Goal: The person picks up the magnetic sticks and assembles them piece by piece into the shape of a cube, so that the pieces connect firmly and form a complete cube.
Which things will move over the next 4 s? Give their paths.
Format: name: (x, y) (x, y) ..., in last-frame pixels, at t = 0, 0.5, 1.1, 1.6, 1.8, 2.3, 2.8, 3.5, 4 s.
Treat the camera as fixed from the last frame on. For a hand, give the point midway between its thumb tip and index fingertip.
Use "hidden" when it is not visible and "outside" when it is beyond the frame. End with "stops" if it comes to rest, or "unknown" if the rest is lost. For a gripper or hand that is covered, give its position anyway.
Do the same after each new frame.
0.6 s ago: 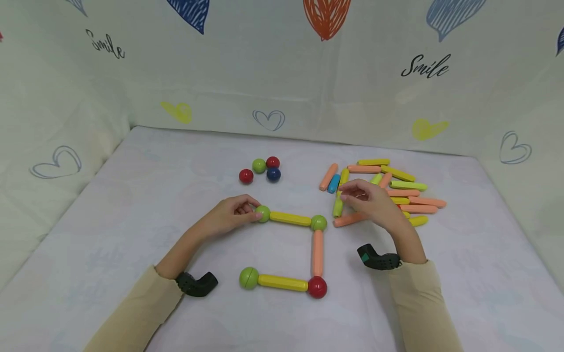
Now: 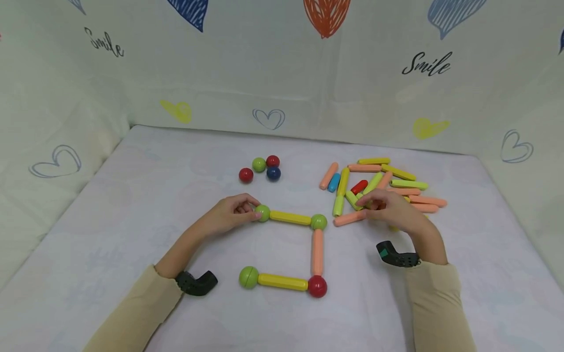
long peach magnetic stick: (351, 218) (351, 217) (360, 207) (333, 203) (295, 218) (258, 243) (255, 244) (255, 242) (259, 247)
right hand: (360, 211) (354, 219) (359, 215) (328, 209) (290, 224) (252, 246) (252, 250) (254, 248) (311, 202)

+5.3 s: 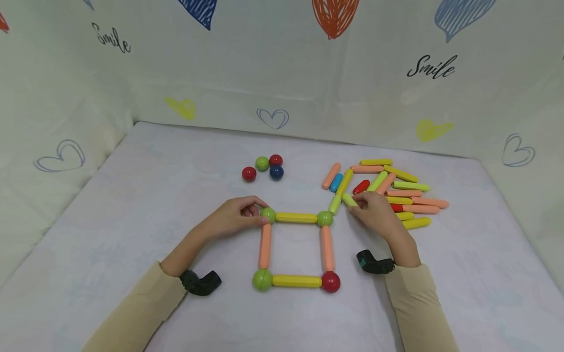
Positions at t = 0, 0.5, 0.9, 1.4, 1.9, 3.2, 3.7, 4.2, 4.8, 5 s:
short lime magnetic stick: (351, 201) (310, 212) (289, 222) (281, 226) stops
long yellow magnetic stick: (416, 223) (416, 223) (416, 223) (416, 223) (416, 223) (412, 229) (413, 231) (380, 229) (317, 245) (306, 245)
right hand: (350, 205) (313, 220) (289, 231) (280, 232) (279, 232) (405, 231) (404, 234) (373, 231) (310, 248) (299, 248)

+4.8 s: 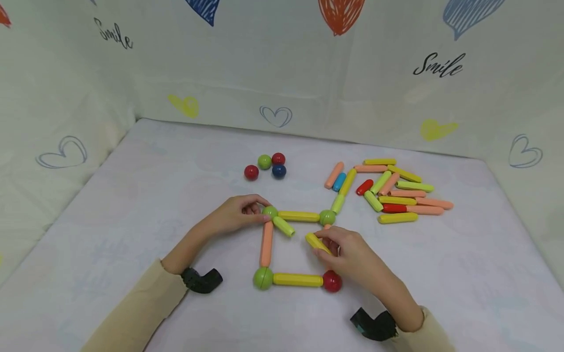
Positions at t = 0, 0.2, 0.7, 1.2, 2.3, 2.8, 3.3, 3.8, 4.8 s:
long yellow magnetic stick: (320, 245) (309, 245) (306, 243) (322, 238) (312, 246) (307, 250) (307, 251) (307, 249) (311, 253)
right hand: (312, 248) (302, 248) (297, 246) (313, 231) (310, 253) (303, 260) (303, 261) (303, 259) (371, 217)

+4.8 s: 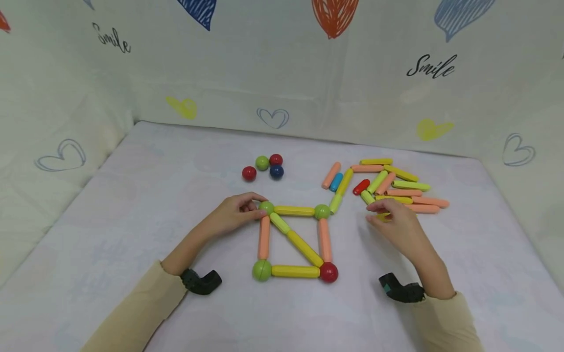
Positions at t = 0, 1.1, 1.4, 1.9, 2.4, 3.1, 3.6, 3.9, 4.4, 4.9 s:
long yellow magnetic stick: (387, 216) (391, 216) (383, 206) (356, 206) (343, 213) (280, 252) (264, 265) stops
right hand: (367, 216) (391, 221) (382, 213) (351, 208) (338, 211) (277, 256) (258, 275) stops

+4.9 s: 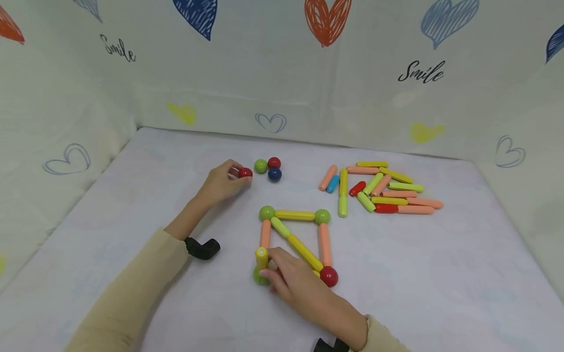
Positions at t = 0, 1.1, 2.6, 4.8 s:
frame of magnetic sticks and balls: (295, 244) (283, 215) stops
long yellow magnetic stick: (262, 259) (249, 219) stops
red magnetic ball: (245, 174) (243, 192) (245, 204) (245, 203)
left hand: (242, 175) (240, 193) (238, 210) (238, 209)
right hand: (255, 273) (243, 234) (320, 187) (420, 207)

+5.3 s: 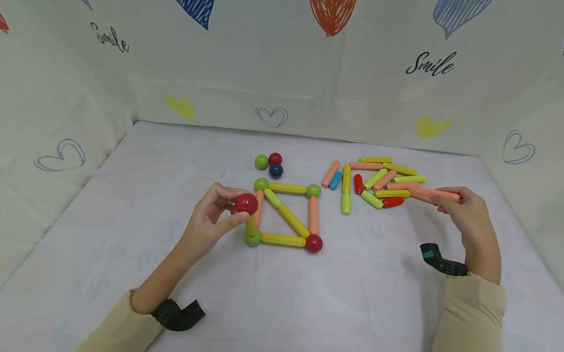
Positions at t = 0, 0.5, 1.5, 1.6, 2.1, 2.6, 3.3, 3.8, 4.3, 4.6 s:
long peach magnetic stick: (435, 195) (382, 178) (284, 210) stops
right hand: (432, 191) (382, 179) (286, 213) (285, 213) (280, 215) (279, 218) (282, 215) stops

